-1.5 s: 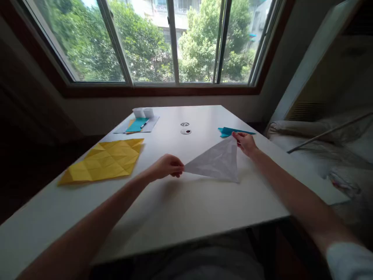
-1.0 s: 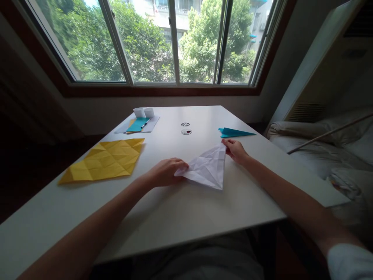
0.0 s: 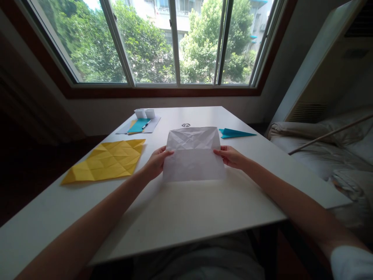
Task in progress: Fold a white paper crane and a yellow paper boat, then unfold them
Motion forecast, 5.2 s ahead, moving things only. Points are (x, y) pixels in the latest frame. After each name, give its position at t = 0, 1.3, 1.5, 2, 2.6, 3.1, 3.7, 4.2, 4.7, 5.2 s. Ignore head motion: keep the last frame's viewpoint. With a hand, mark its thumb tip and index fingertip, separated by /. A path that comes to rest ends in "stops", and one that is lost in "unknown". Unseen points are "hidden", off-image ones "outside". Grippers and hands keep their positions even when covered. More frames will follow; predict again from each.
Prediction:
white origami paper: (194, 154) (191, 160) (193, 159) (200, 188) (199, 157) (193, 162) (195, 170) (200, 165) (201, 176) (195, 171)
left hand: (176, 153)/(175, 146) (176, 153)/(175, 148) (177, 154)/(176, 149) (183, 164)/(186, 161) (170, 145)/(167, 136) (179, 153)/(179, 147) (185, 154)/(184, 152) (186, 158)/(190, 160) (191, 167)/(193, 168) (190, 168)/(190, 160)
right hand: (213, 151)/(211, 151) (213, 151)/(211, 148) (221, 139)/(214, 137) (216, 158)/(206, 153) (217, 147)/(216, 140) (210, 153)/(208, 148) (206, 160)/(206, 158) (207, 154)/(209, 156) (202, 161)/(200, 162) (202, 166)/(199, 153)

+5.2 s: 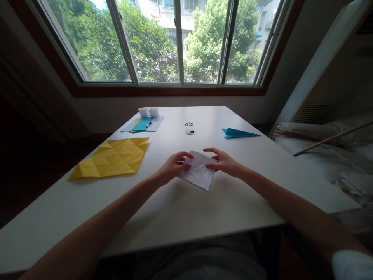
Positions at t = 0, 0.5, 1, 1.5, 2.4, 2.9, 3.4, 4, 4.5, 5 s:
white origami paper: (199, 170) (195, 164) (193, 168) (192, 172) (194, 172) (190, 173) (195, 161) (200, 170) stops
left hand: (193, 166)/(194, 158) (189, 169)/(189, 165) (196, 178)/(191, 163) (199, 183)/(192, 162) (195, 181)/(188, 161) (178, 177)/(183, 159) (192, 172)/(189, 166) (200, 187)/(201, 169) (195, 187)/(185, 177) (203, 182)/(198, 165)
right hand: (205, 165)/(202, 152) (205, 163)/(199, 157) (196, 182)/(192, 165) (196, 184)/(190, 168) (199, 177)/(195, 163) (201, 176)/(196, 162) (203, 171)/(199, 168) (205, 167)/(201, 163) (205, 168)/(201, 163) (201, 170)/(198, 164)

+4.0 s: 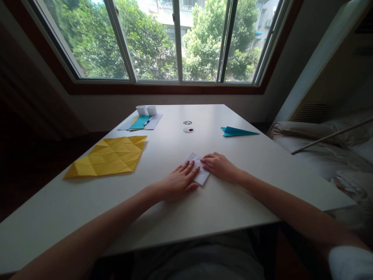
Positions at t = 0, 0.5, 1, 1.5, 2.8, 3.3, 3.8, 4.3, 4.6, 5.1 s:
white origami paper: (199, 169) (195, 169) (196, 168) (191, 169) (197, 168) (201, 170) (204, 168) (202, 173) stops
left hand: (198, 186)/(200, 168) (193, 186)/(184, 175) (201, 181)/(196, 164) (190, 182)/(185, 161) (189, 170)/(189, 169) (190, 176)/(195, 173) (198, 184)/(199, 171) stops
right hand: (203, 166)/(199, 161) (203, 166)/(199, 162) (199, 168)/(196, 163) (199, 168)/(197, 163) (205, 168)/(207, 167) (207, 164)/(208, 156) (207, 162)/(208, 159) (209, 166)/(202, 166) (209, 169)/(203, 171) (208, 169)/(204, 172)

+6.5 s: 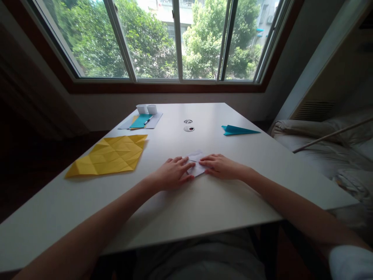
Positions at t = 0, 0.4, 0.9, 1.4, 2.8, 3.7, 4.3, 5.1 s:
white origami paper: (196, 165) (194, 165) (199, 169) (201, 171) (201, 173) (203, 173) (201, 170) (198, 169)
left hand: (193, 175)/(196, 164) (180, 161)/(181, 153) (178, 164)/(192, 167) (189, 174)/(198, 180) (194, 184)/(197, 173) (194, 185)/(203, 173) (195, 182)/(202, 171) (191, 174)/(201, 171)
right hand: (206, 171)/(198, 163) (206, 171)/(198, 164) (209, 168)/(202, 168) (207, 168)/(199, 165) (206, 166)/(208, 164) (202, 162)/(208, 159) (207, 162)/(210, 158) (197, 189)/(198, 170)

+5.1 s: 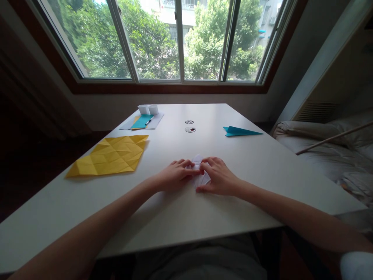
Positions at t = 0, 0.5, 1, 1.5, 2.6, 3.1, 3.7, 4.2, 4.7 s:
white origami paper: (200, 171) (200, 171) (199, 176) (195, 169) (197, 171) (198, 165) (200, 156) (197, 164) (199, 166)
left hand: (192, 177)/(202, 173) (191, 176)/(202, 173) (187, 172)/(201, 169) (188, 167)/(185, 166) (187, 167)/(185, 167) (187, 162)/(184, 162) (187, 156)/(184, 158) (186, 166)/(187, 170) (195, 183)/(203, 171)
right hand: (198, 192)/(200, 172) (197, 189)/(199, 170) (208, 171)/(199, 167) (203, 170)/(198, 168) (206, 169)/(206, 165) (205, 162)/(207, 161) (207, 156)/(207, 153) (207, 166)/(203, 167) (207, 172)/(201, 170)

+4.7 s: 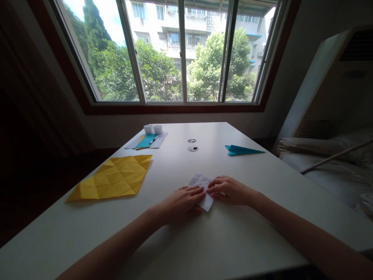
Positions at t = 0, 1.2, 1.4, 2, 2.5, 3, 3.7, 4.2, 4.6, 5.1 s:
white origami paper: (204, 191) (209, 190) (208, 191) (209, 195) (209, 195) (210, 197) (210, 195) (211, 192) (215, 198) (206, 192)
left hand: (200, 210)/(209, 195) (202, 210)/(207, 196) (203, 209)/(207, 196) (204, 210)/(207, 196) (204, 212)/(207, 197) (204, 213)/(208, 198) (204, 212)/(207, 196) (209, 211)/(210, 193) (208, 207)/(215, 202) (197, 198)/(204, 196)
right hand: (213, 197)/(206, 195) (212, 183)/(214, 177) (212, 183)/(214, 180) (214, 185)/(210, 186) (217, 189)/(210, 191) (209, 188)/(201, 185) (219, 194)/(215, 195) (217, 188)/(214, 189) (215, 188)/(207, 187) (222, 189)/(210, 181)

